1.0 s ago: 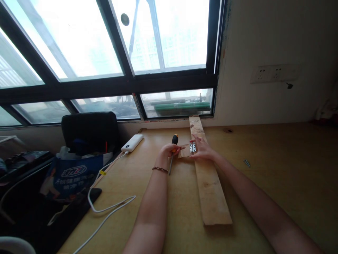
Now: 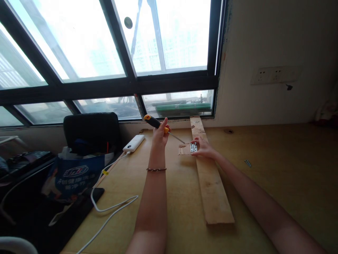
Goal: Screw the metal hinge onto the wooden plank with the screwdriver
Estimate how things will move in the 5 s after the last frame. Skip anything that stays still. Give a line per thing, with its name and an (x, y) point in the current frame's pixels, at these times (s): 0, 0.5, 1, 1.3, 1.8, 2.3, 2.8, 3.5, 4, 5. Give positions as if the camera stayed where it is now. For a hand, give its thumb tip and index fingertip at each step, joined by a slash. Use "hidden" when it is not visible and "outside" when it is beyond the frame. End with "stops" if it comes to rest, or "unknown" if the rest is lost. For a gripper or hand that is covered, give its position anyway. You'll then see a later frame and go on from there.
black and yellow screwdriver: (163, 128) (173, 129) (174, 129) (176, 128) (180, 129) (181, 128) (183, 127) (180, 128) (181, 128) (176, 129)
left hand: (168, 119)/(164, 124) (176, 119)/(173, 123) (179, 120)/(176, 124) (180, 120)/(177, 125) (186, 121)/(183, 127) (189, 126)/(182, 127) (191, 128)/(183, 124) (186, 132)/(184, 124) (189, 127)/(183, 127) (183, 130)/(177, 127)

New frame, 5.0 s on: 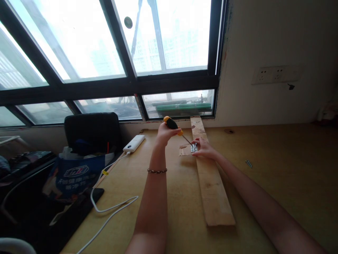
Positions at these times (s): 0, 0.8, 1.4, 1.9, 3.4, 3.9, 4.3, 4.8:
black and yellow screwdriver: (176, 129) (170, 127) (173, 127) (180, 126) (191, 126) stops
left hand: (183, 130)/(177, 127) (175, 124)/(167, 123) (178, 124)/(170, 122) (185, 124)/(177, 123) (198, 128)/(188, 121) (197, 128)/(190, 121) (195, 128)/(190, 119) (196, 123)/(188, 123)
right hand: (192, 155)/(193, 143) (193, 155)/(192, 143) (195, 153)/(196, 137) stops

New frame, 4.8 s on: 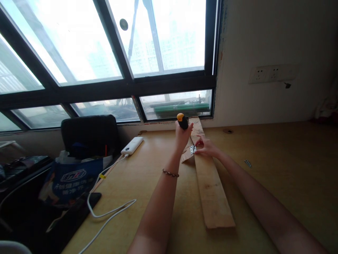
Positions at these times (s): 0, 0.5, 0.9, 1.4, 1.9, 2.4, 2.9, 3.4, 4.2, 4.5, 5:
black and yellow screwdriver: (186, 128) (183, 128) (191, 126) (192, 128) (192, 127) (184, 124) (182, 130) (181, 176) (178, 182) stops
left hand: (193, 123)/(185, 123) (189, 128)/(180, 125) (195, 128)/(191, 124) (197, 132)/(195, 127) (199, 130)/(196, 127) (192, 124)/(185, 122) (187, 136)/(185, 129) (180, 181)/(188, 177) (178, 185)/(187, 183) (173, 182)/(184, 182) (176, 181)/(184, 182)
right hand: (195, 153)/(195, 136) (195, 153)/(195, 136) (195, 153)/(195, 136) (195, 153)/(195, 137) (195, 153)/(195, 136) (195, 153)/(195, 137) (202, 149)/(202, 139) (247, 156)/(249, 166) (248, 163)/(249, 163) (247, 164)/(248, 166) (246, 163)/(247, 166)

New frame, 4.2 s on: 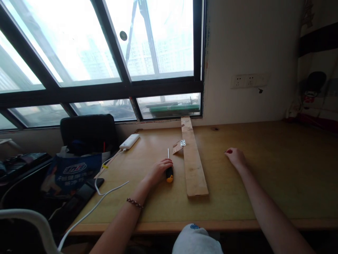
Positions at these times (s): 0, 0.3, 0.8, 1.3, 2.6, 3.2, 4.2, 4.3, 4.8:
small metal screw: (226, 153) (224, 154) (224, 153) (223, 148) (184, 141) (182, 142) hidden hidden hidden
small metal screw: (226, 153) (226, 153) (226, 153) (226, 153) (226, 153) (226, 153) (226, 153) (224, 152) (217, 148)
left hand: (168, 169)/(175, 168) (164, 168)/(173, 167) (166, 166)/(173, 167) (169, 165)/(175, 166) (179, 150)/(178, 141) stops
right hand: (226, 153)/(227, 153) (225, 154)/(226, 155) (224, 154)/(226, 156) (224, 148)/(224, 149) (183, 142)/(184, 142) (183, 144)/(181, 144) (197, 141)/(196, 139) (209, 144)/(209, 142) (216, 149)/(216, 149)

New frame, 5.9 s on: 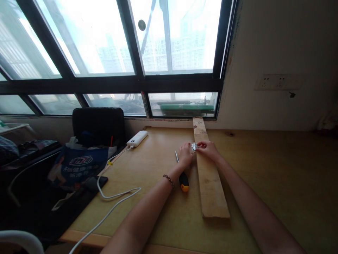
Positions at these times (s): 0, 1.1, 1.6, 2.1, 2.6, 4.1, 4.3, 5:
black and yellow screwdriver: (183, 177) (183, 177) (169, 140) (163, 125) (175, 131) (188, 127) (188, 126) (185, 125)
left hand: (190, 152)/(191, 144) (179, 158)/(191, 156) (171, 139)/(173, 134) (165, 120)/(162, 122) (179, 124)/(175, 127) (195, 131)/(184, 118) (195, 130)/(184, 118) (191, 128)/(183, 123)

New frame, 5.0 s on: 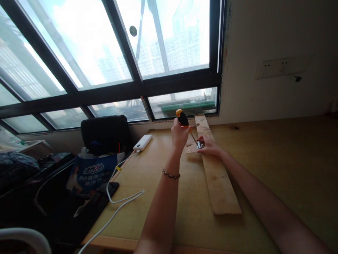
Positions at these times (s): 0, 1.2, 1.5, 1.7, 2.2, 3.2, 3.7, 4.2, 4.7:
black and yellow screwdriver: (186, 125) (189, 125) (191, 125) (189, 125) (181, 130) (187, 129) (188, 127) (190, 127) (193, 127)
left hand: (192, 127)/(184, 122) (195, 125)/(190, 123) (195, 125)/(191, 122) (196, 126)/(186, 124) (186, 127)/(177, 125) (194, 130)/(188, 123) (194, 128)/(185, 127) (195, 130)/(189, 123) (202, 130)/(193, 124)

